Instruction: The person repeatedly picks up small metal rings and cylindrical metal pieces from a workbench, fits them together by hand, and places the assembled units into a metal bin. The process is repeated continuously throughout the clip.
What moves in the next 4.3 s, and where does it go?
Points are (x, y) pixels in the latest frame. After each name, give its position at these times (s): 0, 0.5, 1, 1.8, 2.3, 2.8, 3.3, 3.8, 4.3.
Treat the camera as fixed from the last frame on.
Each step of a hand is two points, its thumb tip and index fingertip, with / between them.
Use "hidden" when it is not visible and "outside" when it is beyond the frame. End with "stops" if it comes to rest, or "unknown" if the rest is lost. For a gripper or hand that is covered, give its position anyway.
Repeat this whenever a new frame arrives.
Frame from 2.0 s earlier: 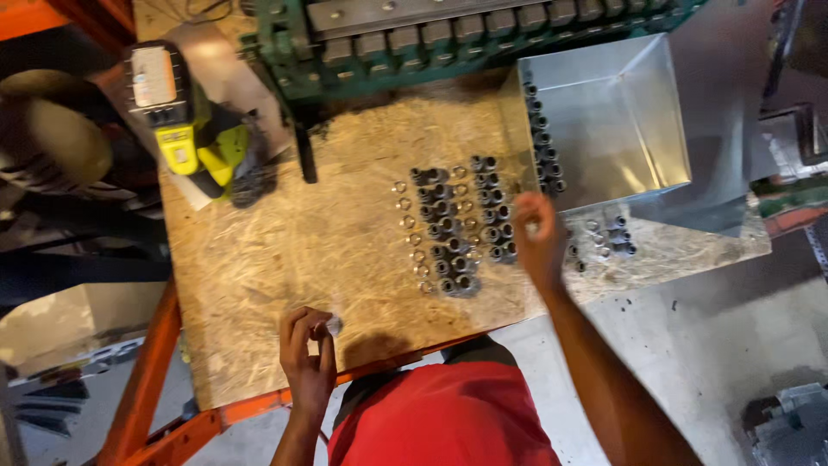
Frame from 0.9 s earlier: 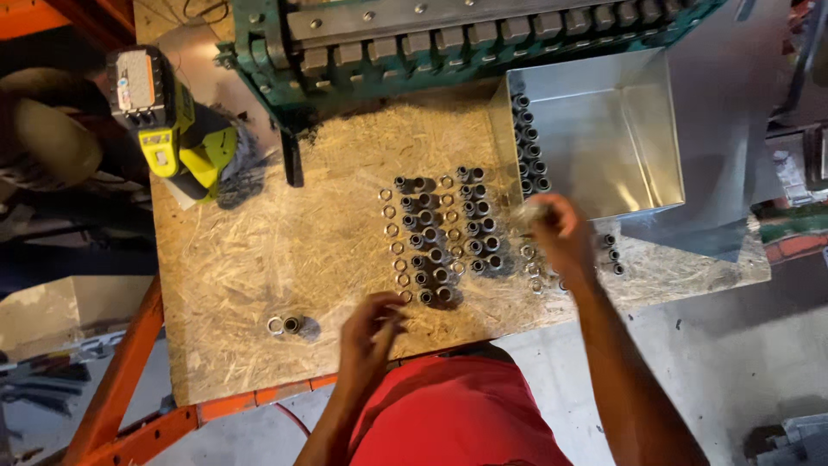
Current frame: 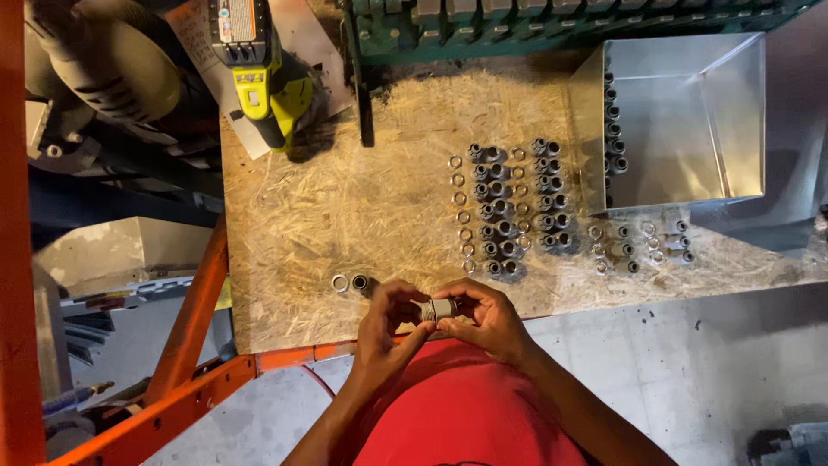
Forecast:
gray cylindrical fitting: (441, 309) (418, 312) (418, 315) (421, 316) (422, 312) (430, 304) (431, 280) (424, 276) (422, 277)
thin metal lock ring: (424, 311) (407, 311) (408, 315) (409, 316) (411, 311) (417, 306) (412, 295) (408, 286) (404, 278)
left hand: (431, 324)/(424, 300) (404, 325)/(397, 293) (385, 314)/(384, 286) (408, 318)/(407, 306) (418, 316)/(416, 303) (423, 321)/(420, 295) (413, 290)/(410, 273) (407, 288)/(406, 271) (410, 299)/(412, 289)
right hand: (442, 324)/(436, 300) (415, 325)/(414, 300) (412, 326)/(417, 300) (409, 334)/(415, 306) (417, 323)/(422, 299) (422, 313)/(426, 293) (425, 292)/(424, 270) (422, 284)/(415, 262) (443, 292)/(439, 251)

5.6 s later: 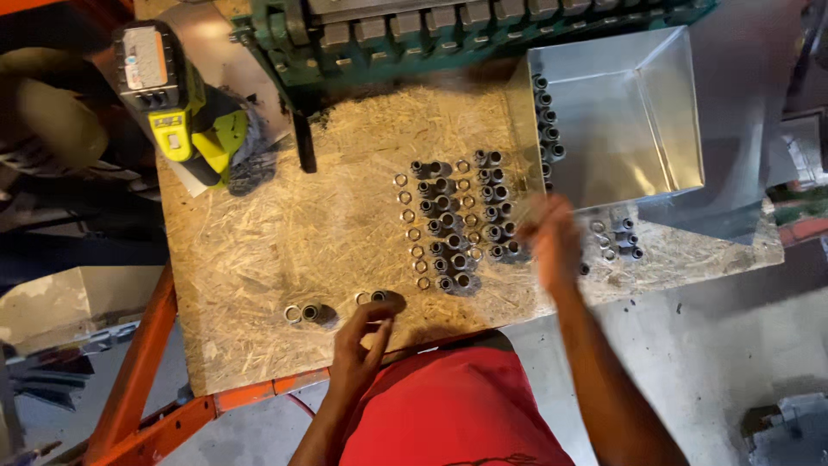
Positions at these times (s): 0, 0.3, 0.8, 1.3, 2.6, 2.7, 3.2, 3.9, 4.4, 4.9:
gray cylindrical fitting: (530, 211) (402, 312) (347, 339) (320, 348) (313, 343) (313, 343) (316, 339) (322, 299) (307, 280) (304, 290)
thin metal lock ring: hidden hidden (333, 345) (306, 351) (300, 347) (300, 347) (304, 341) (268, 307) (288, 287) (285, 292)
left hand: (386, 319)/(393, 313) (387, 329)/(387, 313) (330, 358)/(329, 340) (283, 345)/(287, 378) (290, 348)/(284, 326) (283, 344)/(288, 326) (287, 343)/(301, 337) (277, 316)/(267, 298) (293, 304)/(292, 283) (287, 304)/(287, 291)
right hand: (550, 204)/(544, 199) (397, 315)/(393, 301) (345, 349)/(341, 328) (316, 358)/(316, 336) (312, 343)/(321, 318) (312, 343)/(319, 318) (317, 343)/(325, 318) (316, 317)/(322, 285) (319, 289)/(296, 270) (312, 296)/(293, 278)

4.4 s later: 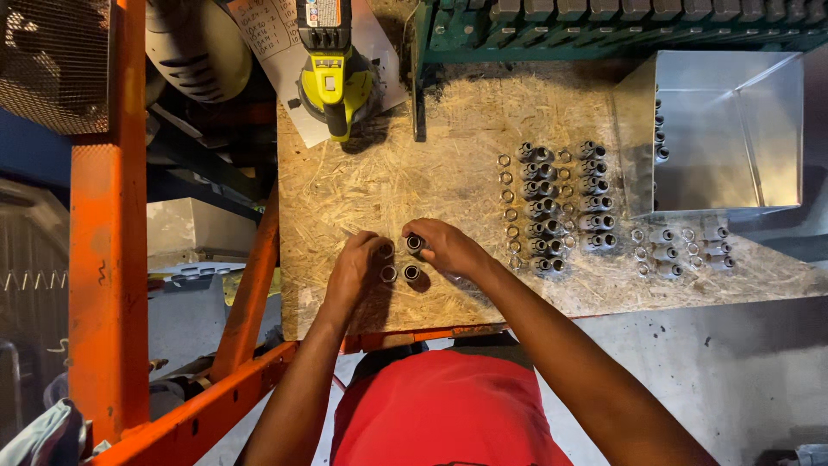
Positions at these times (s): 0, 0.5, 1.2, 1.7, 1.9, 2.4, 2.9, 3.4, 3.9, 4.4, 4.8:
gray cylindrical fitting: (662, 154) (662, 154) (662, 154) (647, 158) (674, 158) (570, 284) (518, 292) (503, 294) (499, 293) (504, 293) (500, 299)
thin metal lock ring: hidden hidden hidden hidden hidden hidden (506, 292) (490, 294) (486, 292) (489, 294) (486, 301)
left hand: (388, 266)/(390, 246) (387, 265)/(388, 252) (428, 260)/(441, 250) (492, 279)/(506, 270) (536, 295)/(543, 288) (568, 297)/(567, 276) (513, 308)/(506, 275) (483, 305)/(488, 278) (476, 291)/(462, 266) (501, 313)/(493, 278) (486, 313)/(495, 300)
right hand: (421, 254)/(404, 232) (415, 259)/(399, 239) (656, 187)/(656, 187) (639, 163)/(646, 150) (670, 149)/(673, 154) (563, 288)/(541, 275) (508, 307)/(497, 282) (493, 303)/(487, 279) (493, 301)/(491, 279) (494, 299)/(490, 277) (491, 308)/(484, 286)

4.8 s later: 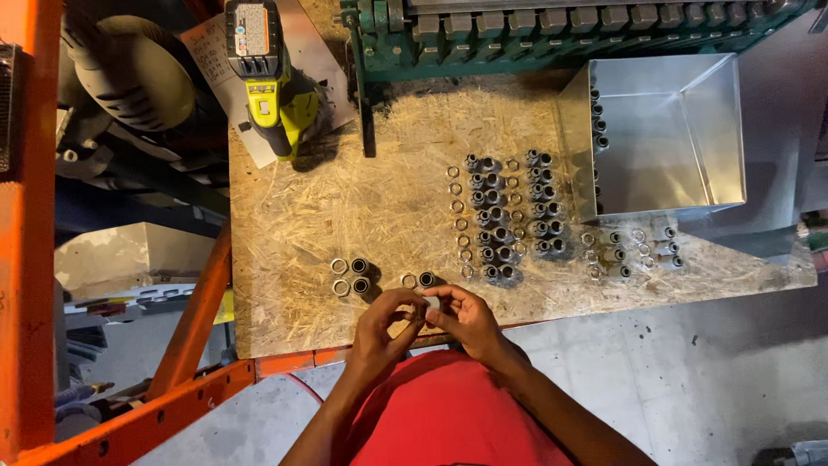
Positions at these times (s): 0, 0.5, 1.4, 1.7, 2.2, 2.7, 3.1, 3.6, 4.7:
gray cylindrical fitting: (431, 304) (433, 307) (425, 250) (426, 253) stops
thin metal lock ring: (420, 307) (411, 307) hidden hidden hidden hidden (402, 262) stops
gray cylindrical fitting: (602, 142) (602, 142) (602, 142) (602, 142) (602, 142) (602, 142) (602, 142) (612, 145) (454, 284)
left hand: (418, 319)/(424, 306) (413, 307)/(410, 291) (404, 268)/(404, 253) (403, 265)/(406, 257) (404, 266)/(408, 259) (418, 263)/(423, 257) (405, 277)/(414, 276) (392, 296)/(397, 291) (415, 268)/(423, 278)
right hand: (429, 314)/(425, 292) (424, 323)/(428, 294) (438, 262)/(420, 241) (436, 264)/(418, 243) (435, 266)/(417, 246) (524, 233)/(518, 217) (626, 166)/(625, 143) (604, 156)/(609, 144) (453, 298)/(452, 278)

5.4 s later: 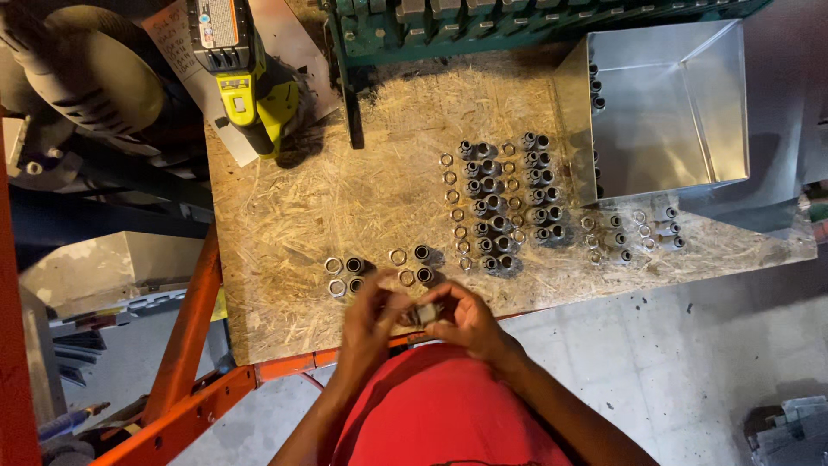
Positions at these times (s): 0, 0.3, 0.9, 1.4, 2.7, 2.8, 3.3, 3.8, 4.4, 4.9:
gray cylindrical fitting: (426, 313) (422, 315) (423, 310) (435, 307) (441, 280) (442, 268) (428, 221) (419, 225) stops
thin metal lock ring: (415, 315) (411, 317) (413, 312) (423, 309) (413, 278) (398, 272) (393, 218) (392, 228) stops
left hand: (419, 310)/(413, 281) (416, 323)/(409, 290) (398, 307)/(402, 296) (430, 324)/(429, 293) (416, 289)/(410, 269) (411, 281)/(397, 256) (392, 237)/(395, 222) (393, 235)/(397, 224) (402, 233)/(408, 222) (401, 276)/(410, 271)
right hand: (427, 322)/(429, 300) (414, 337)/(420, 307) (419, 329)/(424, 299) (433, 317)/(435, 291) (438, 294)/(448, 271) (440, 283)/(449, 259) (435, 232)/(413, 206) (429, 234)/(404, 213) (448, 225)/(423, 193) (615, 124)/(611, 109)

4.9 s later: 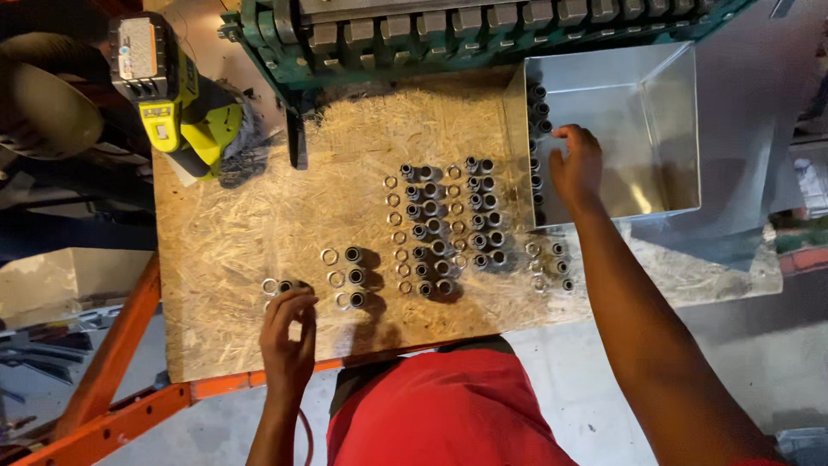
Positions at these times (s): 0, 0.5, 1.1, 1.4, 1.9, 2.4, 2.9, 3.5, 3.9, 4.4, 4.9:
gray cylindrical fitting: (545, 127) (552, 137) (474, 213) (371, 279) (341, 305) (334, 309) (350, 267) (346, 230) stops
left hand: (311, 307)/(319, 302) (314, 324)/(323, 316) (348, 312)/(355, 300) (357, 315)/(344, 285) (331, 321)/(322, 296) (328, 325)/(324, 303) (302, 319)/(294, 293) (268, 319)/(263, 296) (275, 318)/(275, 302) (330, 301)/(330, 287) (382, 290)/(388, 283)
right hand: (559, 150)/(555, 134) (551, 144)/(552, 130) (473, 228)/(480, 206) (380, 294)/(383, 255) (347, 323)/(354, 287) (336, 326)/(346, 288) (345, 282)/(361, 251) (355, 242)/(331, 211) (360, 244)/(328, 217) (453, 215)/(447, 195) (559, 139)/(558, 123)

